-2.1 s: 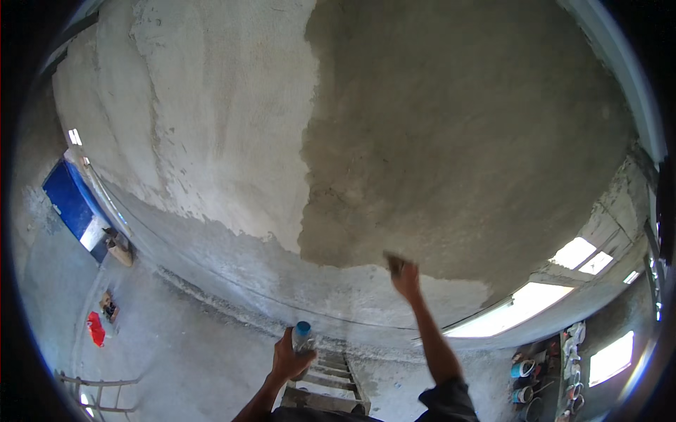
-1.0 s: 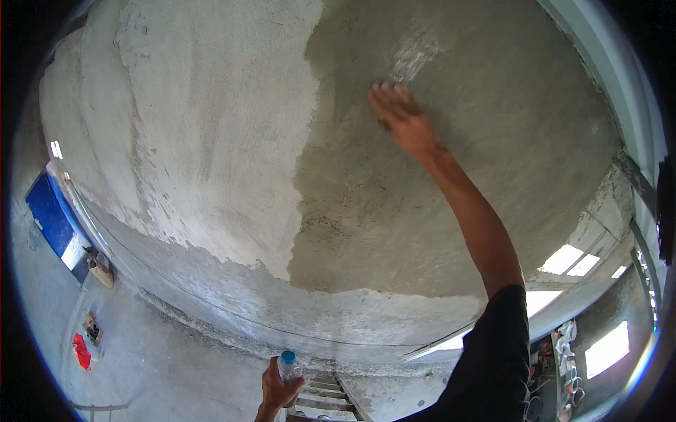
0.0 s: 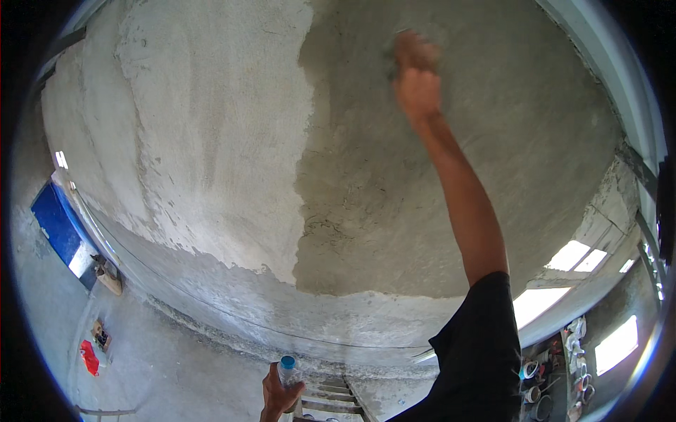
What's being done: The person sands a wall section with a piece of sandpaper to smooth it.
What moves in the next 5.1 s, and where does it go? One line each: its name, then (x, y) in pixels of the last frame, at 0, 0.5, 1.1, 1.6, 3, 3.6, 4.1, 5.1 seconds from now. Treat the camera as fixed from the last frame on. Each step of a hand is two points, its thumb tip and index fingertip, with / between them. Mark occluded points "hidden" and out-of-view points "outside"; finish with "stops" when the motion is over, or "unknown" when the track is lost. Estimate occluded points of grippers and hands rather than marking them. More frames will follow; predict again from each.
brown piece of sandpaper: (409, 57) (379, 60) (409, 80) (426, 44) (405, 69) (370, 86) (403, 46) (376, 60)
right hand: (402, 68)/(403, 41) (370, 76)/(372, 47) (392, 76)/(403, 57) (420, 50)/(436, 32) (397, 74)/(415, 48) (358, 98)/(361, 69) (389, 58)/(400, 30) (362, 79)/(370, 51)

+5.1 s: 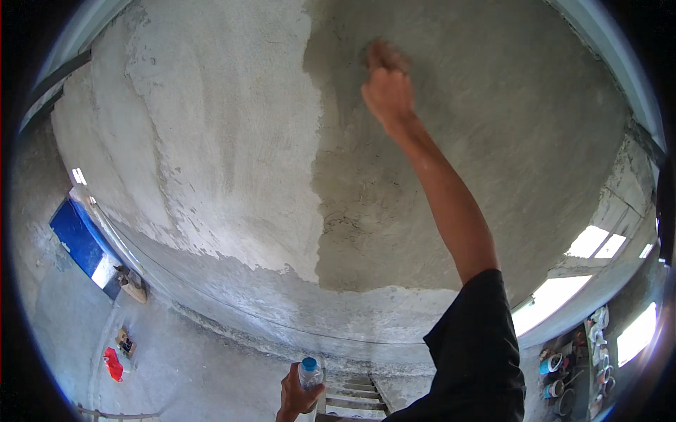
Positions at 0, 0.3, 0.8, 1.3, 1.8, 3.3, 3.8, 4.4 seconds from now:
brown piece of sandpaper: (383, 59) (421, 47) (394, 58) (357, 70) (354, 79) (440, 31) (447, 23) (426, 16)
right hand: (372, 78)/(377, 51) (408, 48)/(416, 25) (381, 78)/(379, 46) (355, 89)/(340, 60) (360, 89)/(346, 62) (440, 47)/(443, 16) (444, 39)/(450, 9) (418, 31)/(418, 1)

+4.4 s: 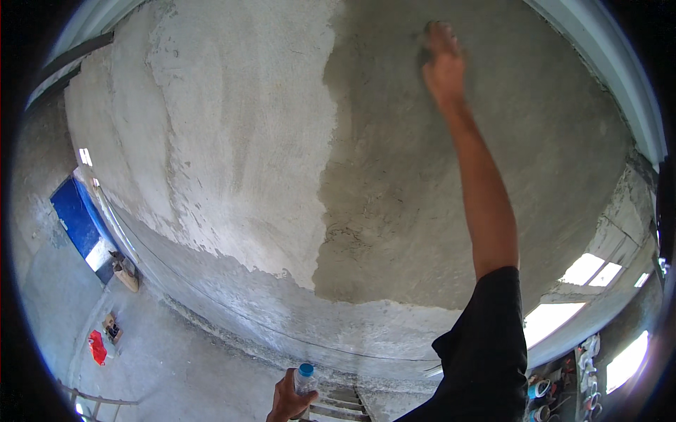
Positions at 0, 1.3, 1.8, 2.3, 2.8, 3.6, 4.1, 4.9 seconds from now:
clear plastic bottle with blue cap: (304, 384) (313, 393) (331, 402) (336, 400) (328, 397) (306, 384) stops
brown piece of sandpaper: (437, 39) (368, 402) (373, 394) (380, 393) (392, 256) outside (360, 32) (388, 14)
left hand: (316, 392)/(298, 375) (324, 403)/(306, 382) (341, 418)/(338, 397) (347, 412)/(344, 391) (342, 405)/(326, 384) (320, 387)/(302, 370) stops
right hand: (428, 53)/(432, 24) (366, 396)/(367, 393) (368, 391)/(365, 388) (374, 390)/(373, 387) (381, 259)/(385, 255) (370, 15)/outside (373, 41)/(347, 26) (395, 25)/(375, 4)

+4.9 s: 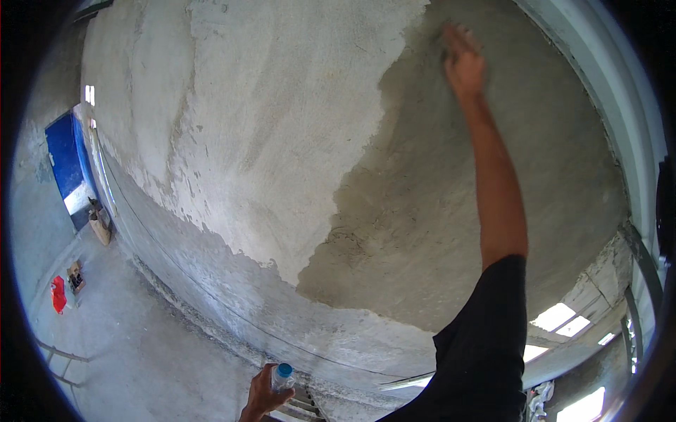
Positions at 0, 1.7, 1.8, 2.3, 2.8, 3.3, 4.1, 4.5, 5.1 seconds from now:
clear plastic bottle with blue cap: (281, 383) (269, 384) (270, 383) (267, 387) (277, 396) (296, 403) (315, 400) (322, 405) (315, 405)
brown piece of sandpaper: (454, 43) (451, 77) (394, 134) (466, 143) (447, 284) (385, 359) (353, 390) (353, 392) (343, 404)
left hand: (293, 389)/(278, 367) (283, 392)/(268, 371) (282, 391)/(267, 369) (279, 394)/(265, 372) (288, 402)/(277, 381) (306, 409)/(299, 386) (317, 411)/(315, 385) (330, 418)/(341, 397) outside/(328, 399)
right hand: (457, 55)/(447, 30) (457, 84)/(447, 57) (405, 144)/(387, 127) (458, 125)/(446, 126) (455, 267)/(445, 261) (402, 359)/(392, 354) (359, 399)/(357, 390) (354, 400)/(358, 391) (347, 397)/(335, 392)

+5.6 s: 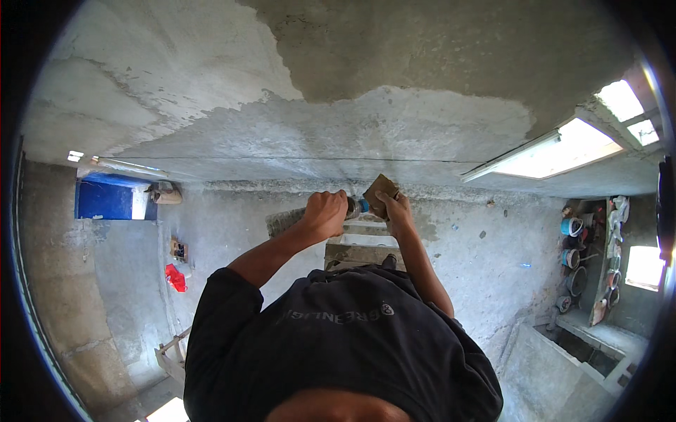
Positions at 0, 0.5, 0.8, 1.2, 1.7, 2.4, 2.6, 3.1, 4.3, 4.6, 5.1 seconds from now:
clear plastic bottle with blue cap: (322, 214) (334, 199) (314, 209) (318, 201) (312, 199) (315, 200) (316, 198) (315, 200) (268, 201) stops
brown piece of sandpaper: (381, 196) (394, 203) (424, 220) (373, 12) hidden hidden hidden hidden hidden hidden hidden
left hand: (334, 223)/(335, 203) (336, 217)/(328, 186) (326, 217)/(314, 197) (328, 212)/(314, 192) (322, 210)/(300, 183) (323, 208)/(299, 183) (323, 208)/(299, 183) (324, 210)/(301, 184) (287, 201)/(269, 179) stops
right hand: (379, 191)/(378, 188) (388, 204)/(384, 200) (416, 213)/(426, 219) (350, 15)/(360, 13) unknown

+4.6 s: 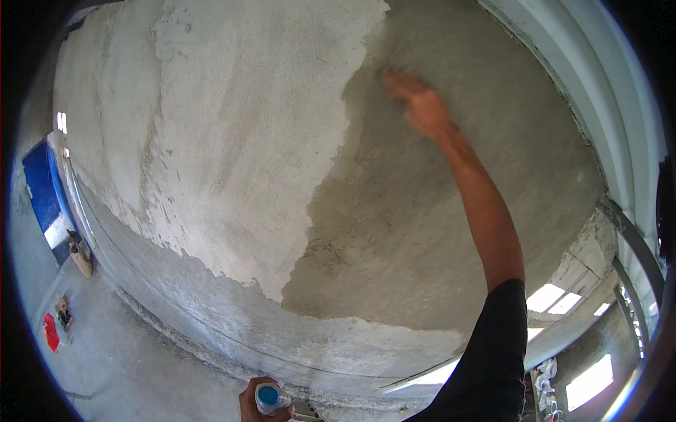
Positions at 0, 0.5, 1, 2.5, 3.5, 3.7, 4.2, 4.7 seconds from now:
clear plastic bottle with blue cap: (269, 399) (268, 397) (269, 398) (278, 402) (287, 421) (301, 412) (323, 412) (340, 411)
brown piece of sandpaper: (399, 84) (394, 66) (402, 75) (396, 123) (328, 414) (338, 410) (360, 412) (377, 411)
left hand: (288, 404)/(273, 381) (287, 403)/(271, 379) (286, 405)/(270, 380) (293, 410)/(277, 385) outside/(302, 419) (317, 419)/(311, 416) (338, 417)/(340, 411) (350, 419)/(346, 400)
right hand: (413, 97)/(396, 71) (404, 79)/(387, 57) (409, 88)/(392, 65) (409, 141)/(389, 115) (329, 411)/(327, 404) (337, 409)/(337, 403) (359, 408)/(355, 405) (384, 410)/(379, 407)

